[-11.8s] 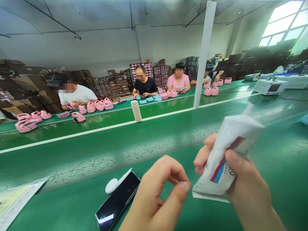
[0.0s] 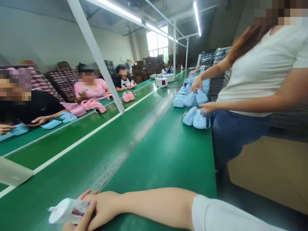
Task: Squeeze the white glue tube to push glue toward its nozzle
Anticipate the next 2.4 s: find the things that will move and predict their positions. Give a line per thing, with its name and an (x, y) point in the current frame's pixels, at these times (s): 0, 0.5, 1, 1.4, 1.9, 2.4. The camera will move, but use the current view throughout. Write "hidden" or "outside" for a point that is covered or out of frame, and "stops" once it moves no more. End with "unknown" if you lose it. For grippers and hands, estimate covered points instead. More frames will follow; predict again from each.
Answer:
white glue tube: (73, 211) (76, 213) (79, 215) (79, 219) (77, 223) (82, 219)

